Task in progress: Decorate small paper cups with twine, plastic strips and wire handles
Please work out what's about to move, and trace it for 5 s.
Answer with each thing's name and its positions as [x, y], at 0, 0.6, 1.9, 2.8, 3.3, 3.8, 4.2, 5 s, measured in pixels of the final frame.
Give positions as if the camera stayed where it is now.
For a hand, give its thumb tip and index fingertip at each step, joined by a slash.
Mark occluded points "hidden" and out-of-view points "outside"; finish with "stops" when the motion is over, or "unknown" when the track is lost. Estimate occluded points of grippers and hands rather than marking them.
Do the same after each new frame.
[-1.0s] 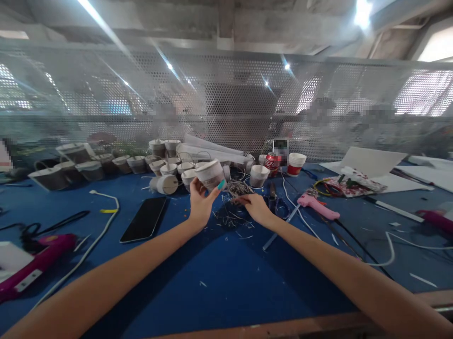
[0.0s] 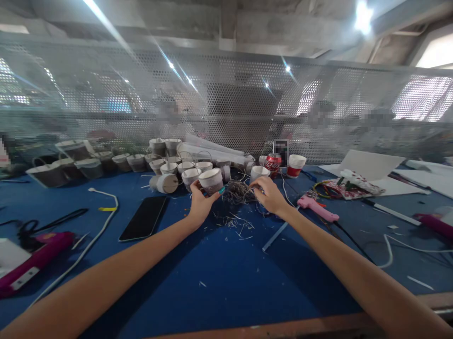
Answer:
paper cup wrapped in grey and white: [211, 182] [211, 186] [238, 206] stops
tangled bundle of twine: [239, 191] [241, 192] [238, 185] [229, 186] [235, 186] [233, 185] [237, 173] [224, 151]
left hand: [220, 191]/[202, 180] [219, 196]/[199, 182] [225, 186]/[218, 168] [233, 166]/[230, 178] [218, 164]/[219, 173] [202, 181]/[199, 182] [217, 168]/[212, 169] [227, 161]/[225, 158]
right hand: [256, 189]/[250, 187] [262, 180]/[259, 184] [247, 169]/[248, 175] [223, 170]/[227, 170] [228, 168]/[234, 169] [239, 195]/[235, 187] [242, 175]/[237, 169] [221, 155]/[223, 147]

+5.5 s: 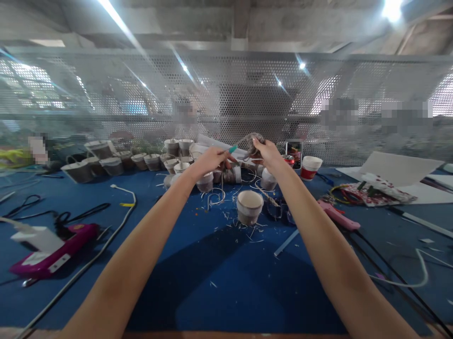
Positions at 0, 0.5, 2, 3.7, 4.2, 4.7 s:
tangled bundle of twine: [255, 145] [271, 147] [263, 154] hidden [249, 150] [260, 151]
left hand: [233, 153]/[235, 163] [223, 148]/[227, 158] [227, 184]/[230, 185] [211, 192]/[208, 188] [241, 175]/[241, 161] [240, 159]/[235, 164]
right hand: [252, 138]/[251, 142] [267, 140]/[268, 141] [261, 142]/[260, 145] unknown

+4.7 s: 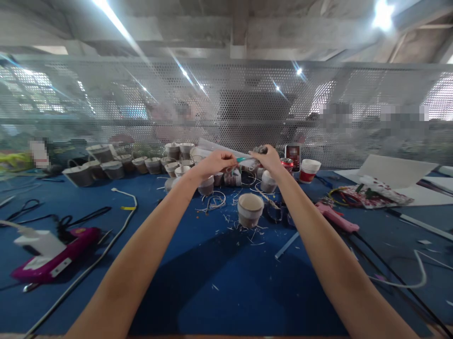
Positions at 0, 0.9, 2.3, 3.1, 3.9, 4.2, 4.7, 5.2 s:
tangled bundle of twine: [260, 154] [264, 156] [271, 152] [275, 151] [283, 146] [290, 148] [288, 148] [286, 149]
left hand: [241, 162]/[236, 168] [218, 132]/[218, 137] [230, 183]/[230, 186] [233, 180]/[234, 186] [219, 182]/[214, 163] [222, 166]/[215, 162] [212, 176]/[211, 148] [218, 165]/[193, 134]
right hand: [250, 152]/[256, 150] [255, 151]/[260, 157] [266, 145]/[267, 150] [272, 144]/[271, 147] [281, 138]/[280, 141] [290, 137]/[288, 143] unknown

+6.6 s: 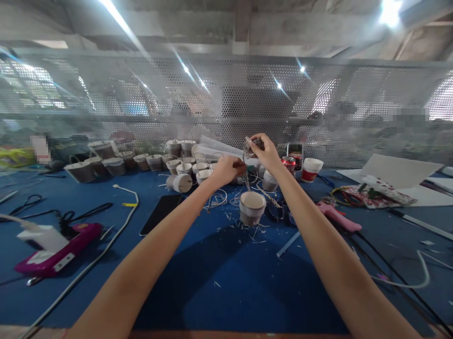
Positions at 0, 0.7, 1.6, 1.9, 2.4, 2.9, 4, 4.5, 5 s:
tangled bundle of twine: [256, 146] [259, 151] [252, 176] [252, 182] stops
blue-handled scissors: [281, 211] [281, 211] [281, 211] [281, 211] [283, 205] [290, 203] [307, 179] [308, 186] [299, 199]
left hand: [247, 168]/[244, 171] [244, 162]/[236, 170] [213, 125]/[210, 136] [219, 132]/[220, 138] [218, 130]/[224, 134] [219, 133]/[222, 132] [225, 193]/[217, 186] [232, 181]/[229, 185] unknown
right hand: [249, 142]/[251, 142] [248, 149]/[255, 149] [251, 178]/[248, 174] [254, 151]/[254, 154] [282, 212]/[290, 210] [291, 208]/[295, 208] [306, 189]/[310, 186] [301, 181]/[296, 190] [288, 165]/[277, 200]

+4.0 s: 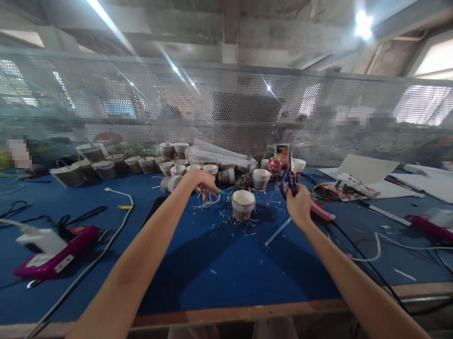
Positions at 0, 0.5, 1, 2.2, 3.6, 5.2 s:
tangled bundle of twine: [243, 182] [243, 182] [243, 182] [240, 184] [234, 176] hidden
blue-handled scissors: [289, 178] [287, 183] [280, 195] [268, 174] [265, 169] [270, 166]
left hand: [219, 193]/[212, 186] [225, 182]/[222, 185] unknown
right hand: [289, 187]/[293, 184] [284, 180]/[281, 188] [273, 167]/[264, 197] [265, 151]/[259, 173] [265, 152]/[257, 167] [280, 148]/[270, 167]

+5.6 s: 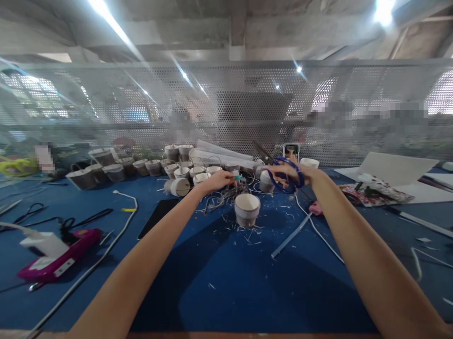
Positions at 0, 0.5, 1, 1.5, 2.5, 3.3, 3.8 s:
blue-handled scissors: [279, 169] [273, 202] [269, 201] stops
left hand: [235, 181]/[234, 186] [226, 153]/[229, 159] [247, 157]/[246, 166] [230, 182]/[228, 189] [208, 193]/[214, 185] unknown
right hand: [268, 165]/[276, 177] [267, 200]/[270, 198] unknown

